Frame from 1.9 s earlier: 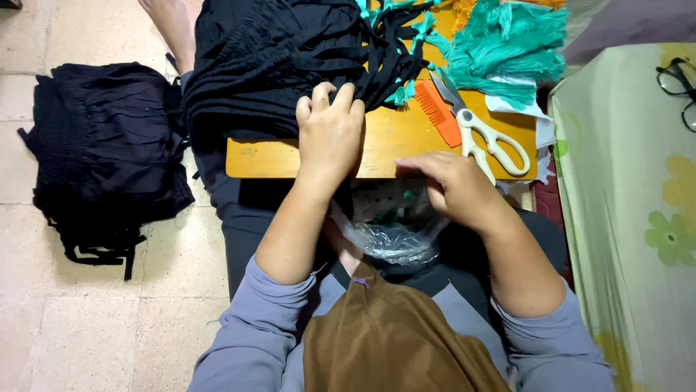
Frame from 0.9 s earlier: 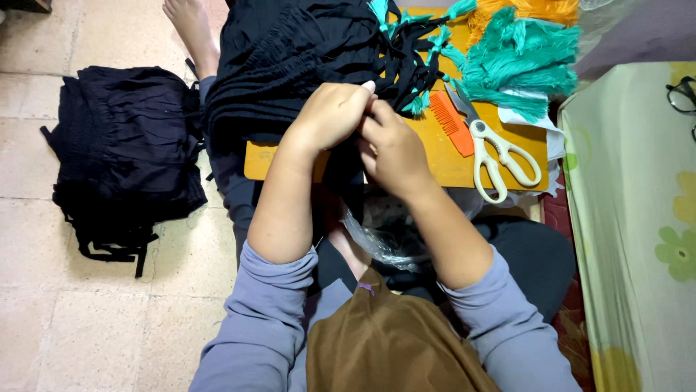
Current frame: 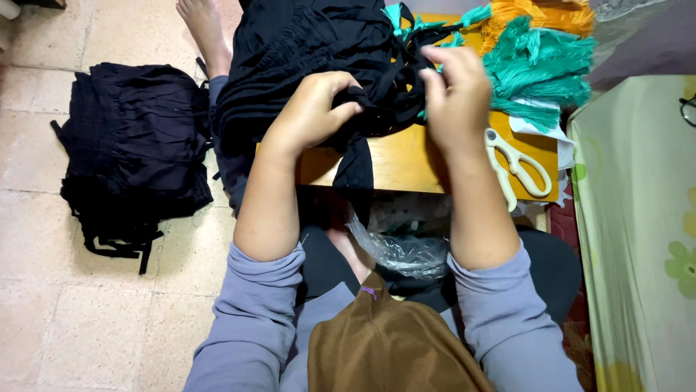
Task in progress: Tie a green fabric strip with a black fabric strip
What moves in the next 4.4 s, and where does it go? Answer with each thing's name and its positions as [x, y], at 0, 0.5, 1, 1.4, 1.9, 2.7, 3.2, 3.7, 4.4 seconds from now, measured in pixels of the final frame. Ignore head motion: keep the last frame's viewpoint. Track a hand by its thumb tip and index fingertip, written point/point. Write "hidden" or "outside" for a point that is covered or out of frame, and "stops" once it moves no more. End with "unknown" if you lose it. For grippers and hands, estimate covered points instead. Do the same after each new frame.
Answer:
black fabric strip: [375, 112] [387, 98] [405, 67] [370, 91] [387, 70] [370, 92] [374, 99] [380, 123] [385, 139]
left hand: [359, 107]/[363, 99] [354, 111]/[380, 81] [353, 86]/[351, 102] [351, 84]/[345, 94] [346, 124]/[366, 68] [360, 102]/[370, 59] [355, 96]/[372, 86] [368, 117]/[378, 103] [335, 118]/[354, 116]
right hand: [426, 71]/[424, 51] [414, 115]/[403, 99] [474, 74]/[450, 58] [380, 131]/[392, 95] [419, 66]/[429, 70] [375, 111]/[381, 109] [381, 104]/[396, 108] [401, 128]/[379, 120] [404, 151]/[409, 148]

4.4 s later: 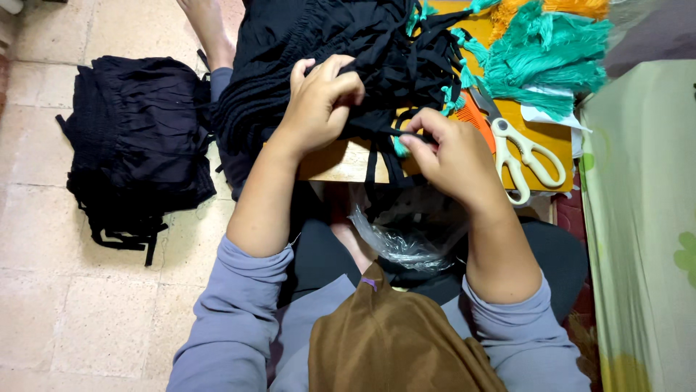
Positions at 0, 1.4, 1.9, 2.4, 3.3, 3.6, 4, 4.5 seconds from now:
black fabric strip: [386, 130] [419, 155] [431, 149] [444, 155] [429, 160] [430, 159] [445, 159] [480, 172]
left hand: [336, 108]/[355, 106] [398, 151]/[405, 132] [391, 139]/[399, 132] [415, 150]/[410, 146] [368, 163]/[395, 137] [372, 163]/[382, 141] [396, 147]/[397, 143] [465, 170]/[460, 164]
right hand: [405, 142]/[411, 139] [444, 159]/[435, 165] [485, 156]/[461, 146] [485, 164]/[462, 154] [477, 168]/[456, 158] [482, 171]/[464, 160] [503, 171]/[474, 163] [505, 175]/[487, 163]

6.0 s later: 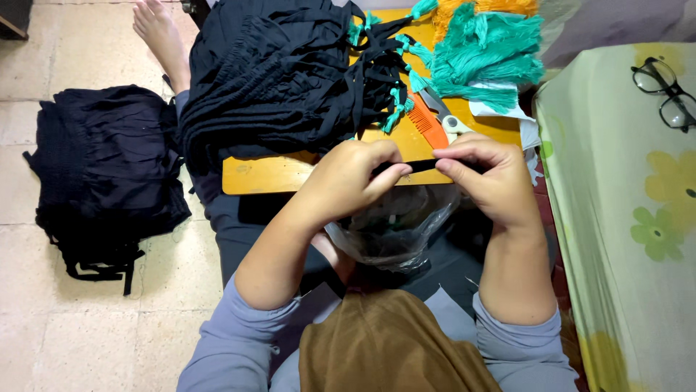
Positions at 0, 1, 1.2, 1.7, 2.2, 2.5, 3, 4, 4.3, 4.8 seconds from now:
black fabric strip: [421, 166] [413, 165] [410, 172] [416, 175] [373, 153] [356, 140] [362, 134] [388, 167] [388, 172] [387, 177]
white-handled scissors: [454, 126] [454, 126] [454, 126] [454, 126] [458, 138] [469, 149] [419, 183] [413, 199] [412, 201] [410, 207]
left hand: [405, 169]/[398, 167] [370, 185]/[368, 184] [402, 190]/[402, 152] [413, 191]/[410, 185] [358, 158]/[366, 165] [344, 150]/[349, 158] [347, 140]/[362, 144] [387, 165]/[390, 173] [387, 171]/[390, 178] [389, 179]/[392, 184]
right hand: [436, 162]/[435, 155] [451, 146]/[479, 118] [418, 166]/[440, 134] [414, 177]/[427, 149] [466, 173]/[476, 135] [488, 188]/[494, 140] [426, 239]/[422, 190] [414, 232]/[409, 204] [412, 231]/[403, 210] [409, 234]/[401, 217]

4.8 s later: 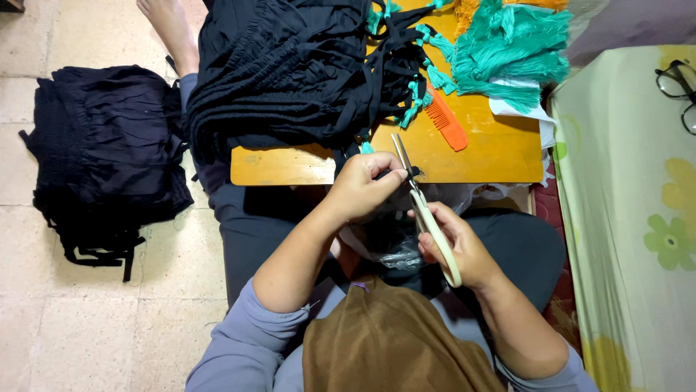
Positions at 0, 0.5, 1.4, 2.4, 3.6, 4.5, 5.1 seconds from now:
black fabric strip: [398, 172] [390, 170] [380, 135] [391, 137] [394, 165] stops
white-handled scissors: [422, 205] [421, 201] [474, 123] stops
green thread bundle: hidden hidden hidden hidden [440, 100] [379, 111] [402, 109]
left hand: [402, 175]/[404, 180] [397, 171]/[401, 176] [377, 134]/[389, 140] [396, 142]/[395, 125] [407, 109]/[420, 113] [387, 107]/[398, 102] [412, 108]/[423, 115]
right hand: [420, 233]/[411, 215] [422, 230]/[413, 213] [435, 149]/[418, 130] [493, 102]/[497, 82] [434, 103]/[446, 101] [416, 122]/[416, 123] [403, 101]/[405, 102]

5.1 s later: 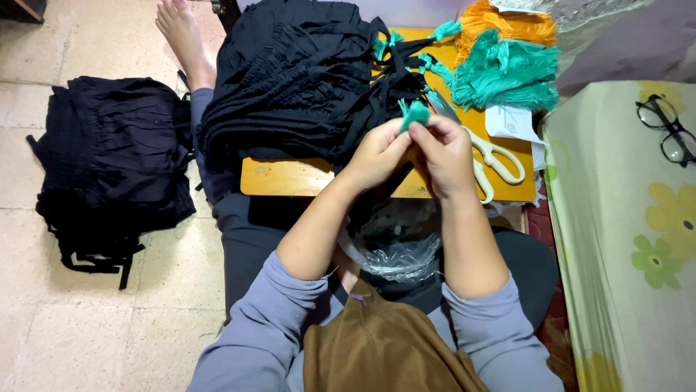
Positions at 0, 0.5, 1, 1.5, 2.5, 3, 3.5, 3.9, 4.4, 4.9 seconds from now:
left hand: [416, 128]/[427, 135] [404, 142]/[412, 139] [417, 139]/[422, 143] [404, 127]/[408, 129] [410, 137]/[415, 134] [408, 137]/[412, 135] [409, 138]/[413, 134] [406, 134]/[408, 130] [404, 132]/[411, 126] [395, 124]/[405, 120]
right hand: [409, 121]/[410, 122] [432, 127]/[429, 126] [420, 131]/[422, 132] [421, 129]/[420, 126] [418, 129]/[416, 130] [419, 130]/[418, 132] [420, 130]/[419, 132] [429, 127]/[426, 127] [414, 131]/[413, 138] [424, 129]/[421, 127]

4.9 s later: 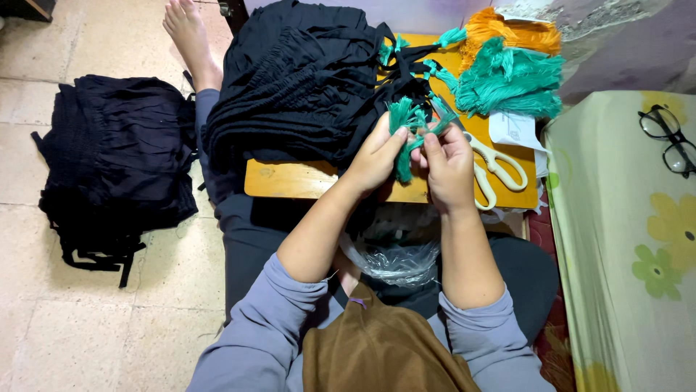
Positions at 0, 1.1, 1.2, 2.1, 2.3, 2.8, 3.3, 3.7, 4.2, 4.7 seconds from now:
green thread bundle: [403, 137] [386, 135] [388, 134] [408, 135] [412, 137] [408, 142] [406, 142] [406, 140] [383, 131] [382, 131]
thin green thread strand: [433, 133] [443, 176] [442, 174] [435, 175] [434, 181] [435, 197] [435, 199] [435, 199] [437, 178] [435, 190]
thin green thread strand: hidden hidden hidden hidden hidden hidden hidden [431, 121] [463, 140] [445, 175]
left hand: [400, 126]/[409, 122] [394, 120]/[394, 126] [396, 119]/[397, 126] [412, 138]/[427, 126] [416, 138]/[424, 136] [413, 132]/[423, 124] [413, 134]/[418, 128] [408, 127]/[414, 124] [382, 111]/[384, 117] [378, 112]/[389, 118]
right hand: [429, 132]/[426, 130] [443, 172]/[449, 174] [445, 162]/[452, 163] [417, 134]/[418, 129] [419, 132]/[418, 133] [425, 132]/[419, 135] [420, 131]/[418, 131] [420, 131]/[418, 130] [465, 128]/[460, 133] [426, 176]/[428, 178]

